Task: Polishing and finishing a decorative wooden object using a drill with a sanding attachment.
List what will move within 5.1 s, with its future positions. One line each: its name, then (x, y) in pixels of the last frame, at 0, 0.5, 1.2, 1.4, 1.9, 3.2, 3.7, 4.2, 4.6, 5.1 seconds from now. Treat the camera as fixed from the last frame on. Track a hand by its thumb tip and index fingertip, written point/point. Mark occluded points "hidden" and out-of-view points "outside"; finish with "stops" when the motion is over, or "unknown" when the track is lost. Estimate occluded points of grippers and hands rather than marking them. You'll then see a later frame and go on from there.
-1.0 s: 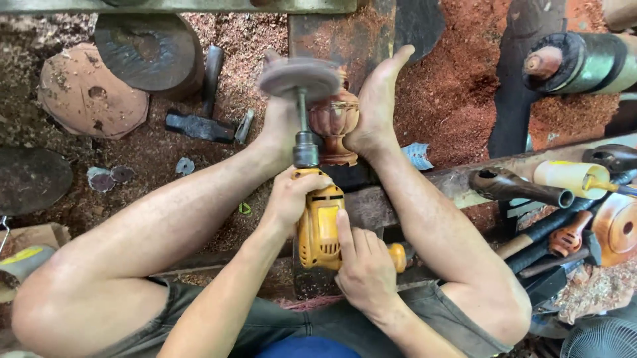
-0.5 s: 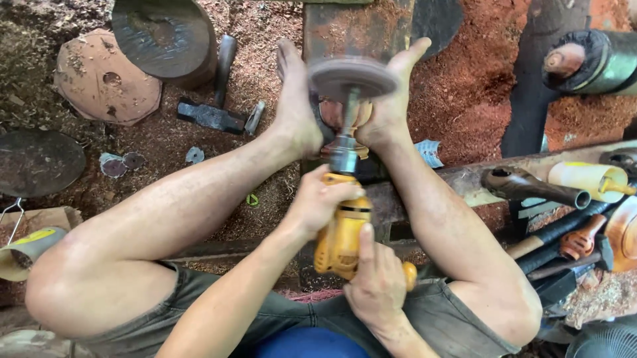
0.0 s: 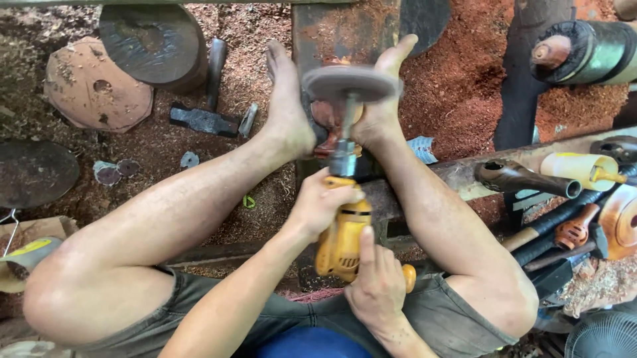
yellow drill with sanding disc: (344, 201) (325, 176) (332, 166) (314, 167) (323, 171) (317, 157) (312, 168) (333, 215) (335, 213) (335, 223)
left hand: (358, 192)/(350, 184) (334, 157)/(331, 155) (341, 151)/(344, 151) (319, 152)/(326, 153) (326, 156)/(336, 158) (324, 143)/(328, 139) (313, 152)/(323, 153) (341, 201)/(344, 196) (341, 203)/(344, 197) (338, 213)/(342, 206)
right hand: (359, 274)/(370, 227) (349, 245)/(351, 190) (351, 237)/(354, 185) (341, 226)/(334, 180) (352, 229)/(342, 186) (336, 222)/(337, 175) (339, 228)/(331, 182) (360, 269)/(354, 231) (358, 272)/(354, 232) (357, 277)/(352, 241)

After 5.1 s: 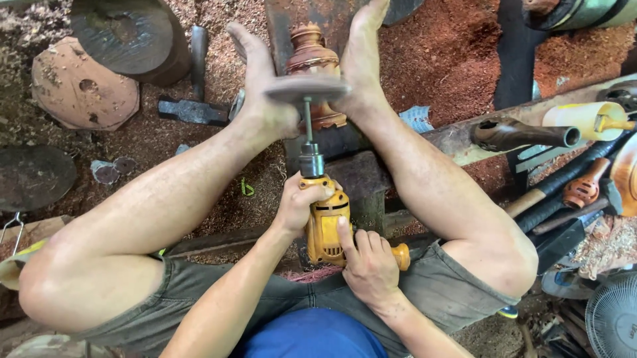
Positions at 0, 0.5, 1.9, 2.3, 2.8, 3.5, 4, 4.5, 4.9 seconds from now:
yellow drill with sanding disc: (324, 201) (319, 195) (330, 213) (339, 227) (360, 228) (321, 223) (358, 221) (275, 235) (240, 238)
left hand: (326, 190)/(330, 183) (322, 184)/(326, 177) (328, 204)/(338, 197) (337, 218)/(344, 211) (363, 215)/(365, 210) (321, 209)/(330, 206) (364, 204)/(357, 199) (282, 225)/(278, 214) (243, 228)/(240, 215)
right hand: (352, 253)/(342, 216) (349, 245)/(339, 210) (369, 263)/(351, 228) (383, 278)/(361, 242) (394, 297)/(384, 247) (366, 284)/(345, 237) (389, 300)/(388, 238) (331, 214)/(345, 180) (323, 115)/(315, 122)

